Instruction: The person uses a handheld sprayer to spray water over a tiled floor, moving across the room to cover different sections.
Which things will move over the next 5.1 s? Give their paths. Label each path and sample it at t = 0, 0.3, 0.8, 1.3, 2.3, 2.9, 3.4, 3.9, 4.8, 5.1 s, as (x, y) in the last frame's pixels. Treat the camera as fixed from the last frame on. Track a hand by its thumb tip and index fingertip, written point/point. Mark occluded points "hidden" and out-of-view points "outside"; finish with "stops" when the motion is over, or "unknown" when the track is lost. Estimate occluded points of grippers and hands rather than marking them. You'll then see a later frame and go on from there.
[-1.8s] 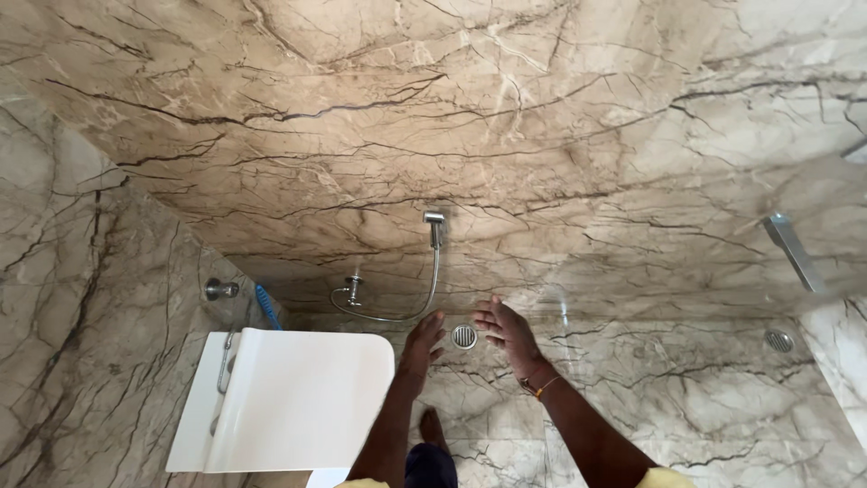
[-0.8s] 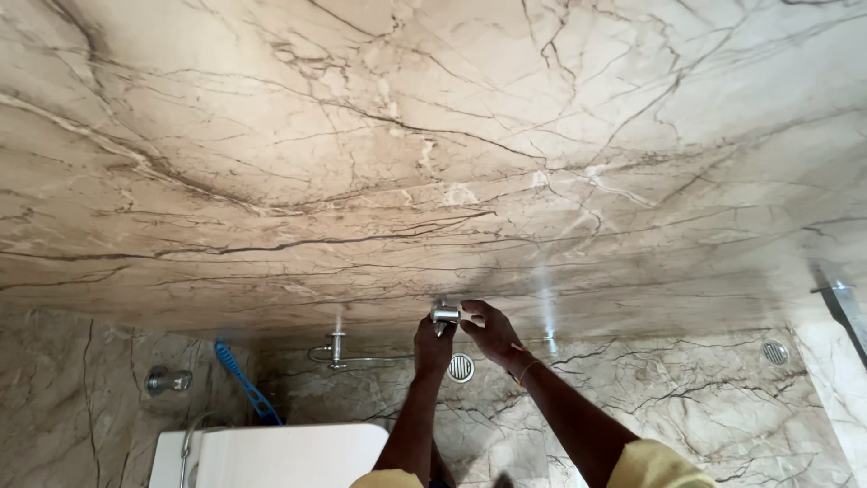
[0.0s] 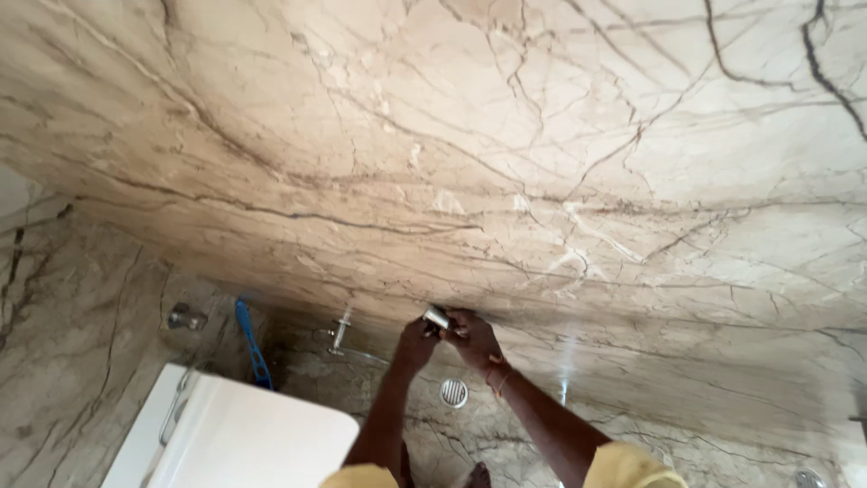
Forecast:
chrome handheld sprayer with hose: (436, 320) (445, 311) (491, 303) (561, 347) outside outside outside outside outside outside
left hand: (442, 334)/(441, 322) (449, 324)/(450, 314) (493, 324)/(488, 313) (546, 365)/(525, 338) outside outside outside outside outside outside
right hand: (442, 334)/(447, 314) (452, 326)/(455, 306) (505, 317)/(501, 308) (556, 347)/(537, 347) outside outside outside outside outside outside

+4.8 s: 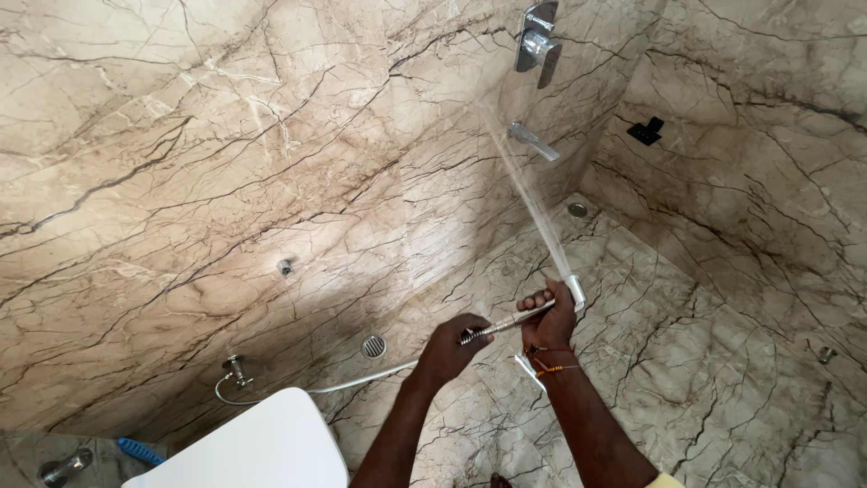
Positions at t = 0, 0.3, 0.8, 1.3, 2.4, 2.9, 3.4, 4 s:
chrome handheld sprayer with hose: (551, 304) (554, 330) (562, 341) (498, 308) (394, 303) (392, 331) (380, 329) (341, 348)
left hand: (493, 339)/(489, 331) (502, 357)/(495, 351) (510, 366)/(503, 358) (457, 356)/(450, 351) (371, 361)/(365, 360) (372, 387)/(370, 389) (362, 384)/(358, 386) (340, 406)/(338, 413)
right hand: (553, 280)/(553, 297) (554, 309)/(556, 324) (562, 319)/(562, 333) (491, 287)/(494, 304) (381, 285)/(392, 298) (381, 316)/(391, 326) (371, 310)/(379, 320) (327, 337)/(340, 343)

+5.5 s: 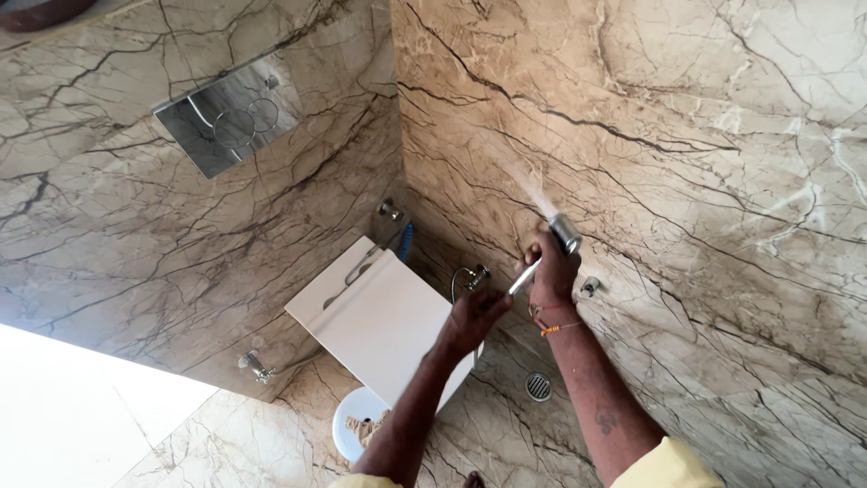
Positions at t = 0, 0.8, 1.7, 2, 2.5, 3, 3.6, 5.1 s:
chrome handheld sprayer with hose: (549, 251) (546, 221) (528, 256) (477, 291) (422, 308) (359, 344) (403, 337) (362, 390)
left hand: (509, 302)/(505, 303) (500, 273)/(498, 273) (482, 300)/(478, 302) (454, 339)/(453, 348) (405, 357)/(413, 376) (361, 398)/(375, 414) (387, 385)/(394, 387) (384, 430)/(399, 443)
right hand: (537, 231)/(541, 242) (534, 195)/(540, 213) (520, 232)/(524, 248) (465, 273)/(472, 290) (404, 300)/(406, 310) (333, 350)/(343, 366) (371, 330)/(388, 351) (337, 399)/(353, 413)

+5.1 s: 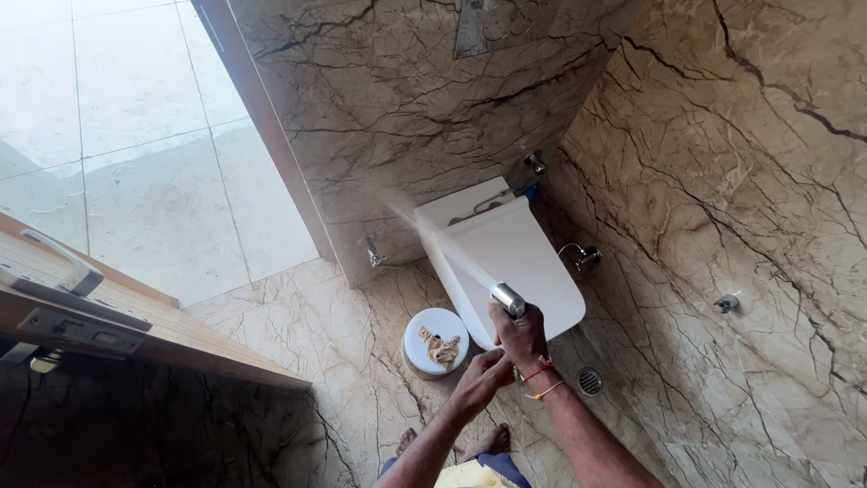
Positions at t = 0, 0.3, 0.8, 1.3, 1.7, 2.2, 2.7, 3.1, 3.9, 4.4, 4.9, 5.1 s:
chrome handheld sprayer with hose: (509, 310) (521, 323) (533, 327) (631, 310) (637, 342) (665, 387) (682, 393) (644, 468) outside outside outside outside
left hand: (512, 353)/(512, 373) (519, 363)/(523, 387) (526, 366)/(521, 394) (477, 346)/(480, 355) (537, 336)/(536, 346) (613, 362)/(606, 369) (636, 411)/(642, 392) (595, 468)/(598, 455) outside outside outside outside
right hand: (490, 304)/(496, 324) (504, 316)/(507, 341) (516, 318)/(516, 340) (616, 290)/(616, 305) (625, 323)/(620, 339) (659, 365)/(651, 373) (681, 367)/(675, 371) (653, 443)/(643, 455) outside outside outside outside

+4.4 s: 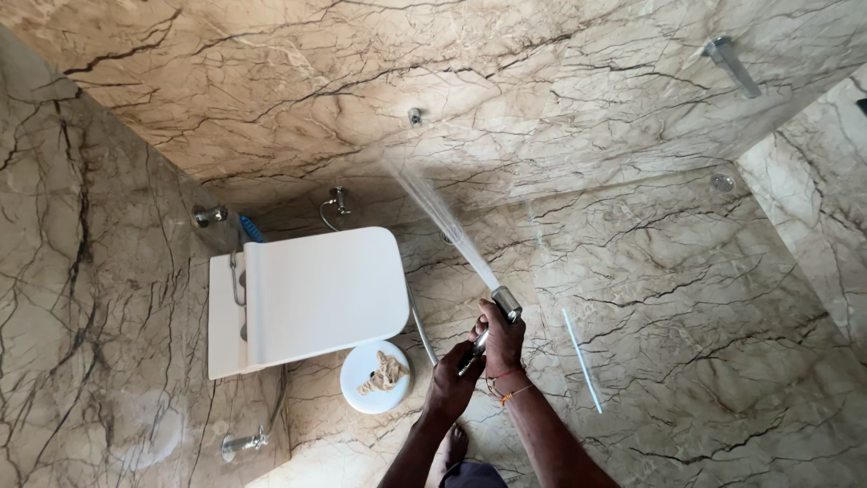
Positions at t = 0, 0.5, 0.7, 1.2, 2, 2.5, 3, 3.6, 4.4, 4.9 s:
chrome handheld sprayer with hose: (494, 320) (502, 326) (501, 325) (502, 327) (503, 363) (574, 434) (687, 442) (733, 450) (785, 350) (728, 356)
left hand: (480, 360)/(477, 348) (489, 364)/(486, 351) (487, 365)/(483, 353) (486, 364)/(484, 353) (467, 389)/(472, 374) (515, 443)/(519, 423) (622, 453)/(617, 432) (678, 446)/(664, 431) (738, 339)/(715, 329) (700, 346)/(672, 339)
right hand: (482, 302)/(486, 308) (489, 308)/(493, 314) (487, 307)/(491, 314) (490, 309)/(491, 314) (499, 337)/(498, 350) (585, 403)/(576, 418) (699, 412)/(690, 425) (741, 421)/(726, 437) (795, 332)/(781, 344) (737, 344)/(726, 354)

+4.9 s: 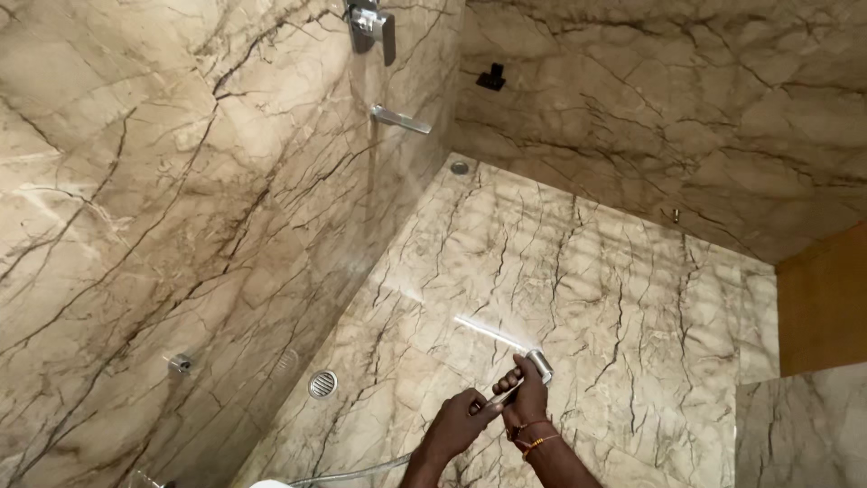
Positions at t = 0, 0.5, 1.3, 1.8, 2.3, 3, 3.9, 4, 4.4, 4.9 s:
chrome handheld sprayer with hose: (523, 380) (528, 382) (571, 386) (560, 356) (535, 363) (565, 373) (580, 381) (576, 389) (580, 393) (574, 404)
left hand: (501, 406)/(484, 416) (507, 410)/(493, 418) (546, 419)/(533, 416) (524, 378)/(515, 371) (501, 374)/(489, 373) (525, 379)/(517, 375) (555, 380)/(537, 383) (549, 389)/(533, 391) (547, 389)/(530, 386) (542, 394)/(527, 388)
right hand: (518, 355)/(521, 373) (521, 360)/(523, 373) (561, 360)/(564, 380) (558, 333)/(560, 354) (537, 346)/(538, 363) (571, 357)/(568, 376) (577, 365)/(575, 381) (572, 375)/(570, 389) (583, 376)/(576, 393) (584, 390)/(574, 409)

